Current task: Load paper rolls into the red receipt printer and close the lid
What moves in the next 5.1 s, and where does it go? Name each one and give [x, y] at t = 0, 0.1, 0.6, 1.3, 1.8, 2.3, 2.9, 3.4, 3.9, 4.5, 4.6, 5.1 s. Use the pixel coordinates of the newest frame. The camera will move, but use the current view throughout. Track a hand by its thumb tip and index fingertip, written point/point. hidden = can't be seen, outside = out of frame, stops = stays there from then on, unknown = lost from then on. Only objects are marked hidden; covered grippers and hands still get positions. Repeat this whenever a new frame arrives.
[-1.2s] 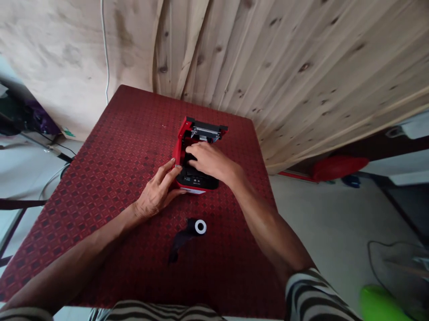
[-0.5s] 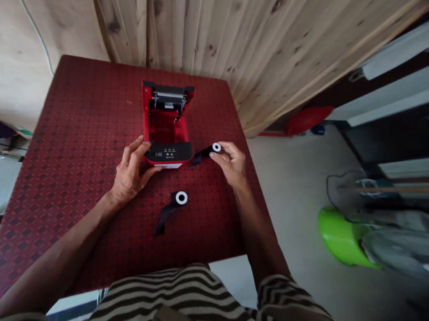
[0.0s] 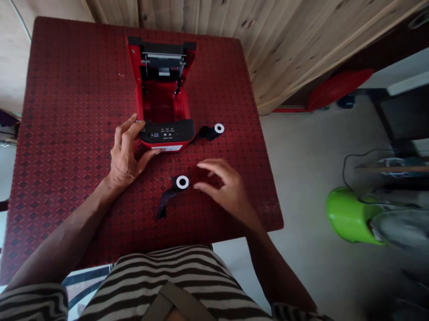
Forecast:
red receipt printer with black lid: [164, 100] [163, 100] [162, 104] [163, 105] [163, 104] [160, 102] [167, 110] [163, 112] [164, 113] [165, 117] [164, 116] [164, 104]
black paper roll with white core: [182, 183] [182, 183] [184, 114] [162, 113] stops
left hand: [161, 158]/[144, 122] [161, 159]/[143, 122] [157, 154]/[142, 123] [157, 153]/[142, 124] [156, 152]/[141, 122] [143, 131]/[123, 90] [142, 101]/[155, 90] [153, 137]/[155, 114] [161, 151]/[148, 113] [151, 149]/[144, 123] stops
right hand: [198, 177]/[200, 163] [184, 188]/[183, 172] [188, 128]/[175, 113] [166, 111]/[161, 113] [166, 108]/[161, 115] [164, 121]/[157, 119] [175, 131]/[161, 130] [179, 120]/[171, 127] [181, 139]/[198, 105] [177, 153]/[188, 126] stops

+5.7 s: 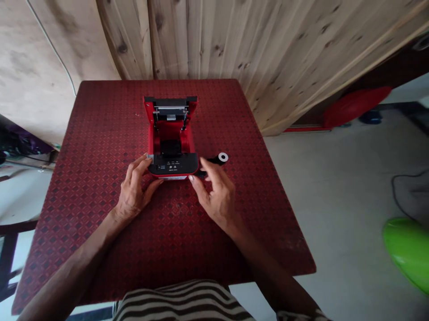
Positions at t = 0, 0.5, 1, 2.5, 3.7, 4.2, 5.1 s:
black paper roll with white core: [222, 158] hidden hidden [223, 157] [167, 149] stops
black paper roll with white core: [171, 147] [170, 146] [170, 145] [192, 203] stops
left hand: [159, 180]/[151, 159] [161, 181]/[152, 158] [163, 180]/[155, 160] [165, 178]/[158, 158] [165, 180]/[157, 159] [150, 125]/[135, 92] [171, 184]/[165, 149]
right hand: [190, 177]/[196, 156] [175, 140]/[169, 146] [168, 146]/[165, 144] [218, 163]/[218, 151] [173, 142]/[162, 148] [176, 154]/[170, 163] [176, 161]/[172, 164]

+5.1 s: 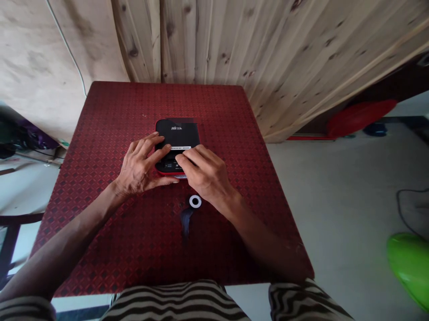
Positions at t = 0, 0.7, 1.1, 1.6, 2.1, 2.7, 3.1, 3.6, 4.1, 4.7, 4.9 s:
red receipt printer with black lid: [178, 148] [178, 150] [178, 149] [178, 143] [177, 141] [178, 140] [177, 139] [177, 137] [178, 138] [178, 143] [177, 143]
black paper roll with white core: [175, 146] [175, 146] [175, 146] [175, 146] [173, 143] [174, 142] [225, 161] [222, 171] stops
black paper roll with white core: [194, 202] [194, 202] [194, 202] [194, 202] [194, 202] [194, 202] [194, 202] [194, 202] [192, 203] [176, 145] [176, 149]
left hand: [175, 182]/[172, 148] [166, 177]/[160, 157] [167, 176]/[162, 156] [167, 176]/[160, 158] [169, 178]/[161, 157] [168, 177]/[162, 157] [170, 178]/[162, 157] [172, 180]/[164, 157] [171, 178]/[163, 157] stops
right hand: [182, 160]/[178, 163] [202, 172]/[195, 164] [199, 175]/[193, 166] [203, 172]/[196, 165] [176, 145]/[170, 145] [178, 143]/[171, 142] [218, 169]/[225, 156] [220, 182]/[229, 166] [196, 205]/[191, 196] [183, 148]/[174, 146] [182, 146]/[176, 150]

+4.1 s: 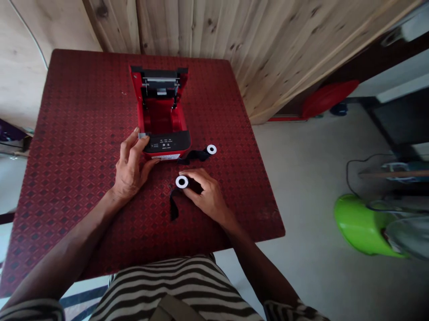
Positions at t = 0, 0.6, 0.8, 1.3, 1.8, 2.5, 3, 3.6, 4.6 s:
red receipt printer with black lid: [162, 116] [161, 121] [160, 121] [160, 119] [161, 118] [162, 127] [163, 128] [165, 128] [163, 117]
black paper roll with white core: [182, 183] [161, 124] [162, 129] stops
left hand: [158, 160]/[147, 137] [155, 160]/[145, 139] [155, 161]/[145, 138] [155, 160]/[144, 137] [140, 81]/[128, 51] [162, 163]/[157, 125] [163, 160]/[157, 125] [156, 159]/[146, 134] [160, 159]/[146, 133]
right hand: [185, 185]/[180, 176] [169, 126]/[159, 125] [167, 125]/[162, 130] [166, 122]/[153, 129] [166, 139]/[165, 144] [166, 140]/[164, 148] [167, 140]/[163, 143] [181, 160]/[189, 145] [196, 144]/[194, 129]

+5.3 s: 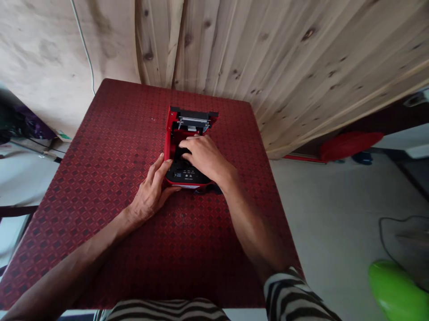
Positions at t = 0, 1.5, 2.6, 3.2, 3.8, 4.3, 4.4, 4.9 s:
red receipt printer with black lid: [190, 150] [189, 159] stops
black paper roll with white core: [230, 185] [230, 185] [230, 185] [241, 185] [181, 162] stops
black paper roll with white core: [184, 154] [183, 162] [205, 225] stops
left hand: [177, 186]/[170, 159] [173, 197]/[168, 172] [175, 197]/[169, 173] [175, 197]/[169, 173] [175, 198]/[169, 174] [174, 198]/[168, 174] [174, 197]/[168, 174] [171, 156]/[159, 119]
right hand: [183, 155]/[179, 153] [184, 165]/[180, 162] [213, 230]/[208, 211] [233, 190]/[232, 178] [189, 162]/[183, 164] [189, 159]/[181, 163] [193, 161]/[180, 165] [192, 180]/[186, 185]

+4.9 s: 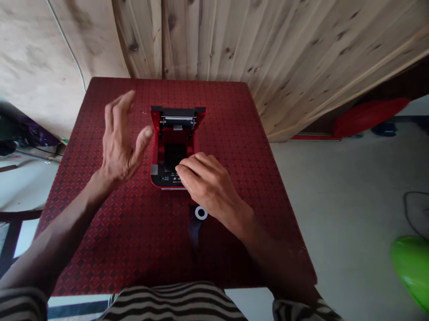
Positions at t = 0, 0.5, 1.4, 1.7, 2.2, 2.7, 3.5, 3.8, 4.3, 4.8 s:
red receipt printer with black lid: [176, 149] [179, 155] [178, 159] [178, 159] [178, 158] [177, 158] [176, 152] stops
left hand: [152, 146]/[138, 111] [168, 172]/[169, 148] [169, 190]/[157, 158] [166, 189]/[157, 165] [166, 188]/[160, 165] [166, 188]/[160, 168] [166, 191]/[157, 168] [164, 194]/[155, 171] stops
right hand: [182, 170]/[177, 175] [188, 173]/[178, 174] [213, 169]/[209, 158] [207, 172]/[193, 165] [206, 175]/[192, 166] [206, 176]/[192, 168] [205, 177]/[190, 170] [207, 173]/[198, 165] [171, 150]/[164, 153] [172, 157]/[166, 156]

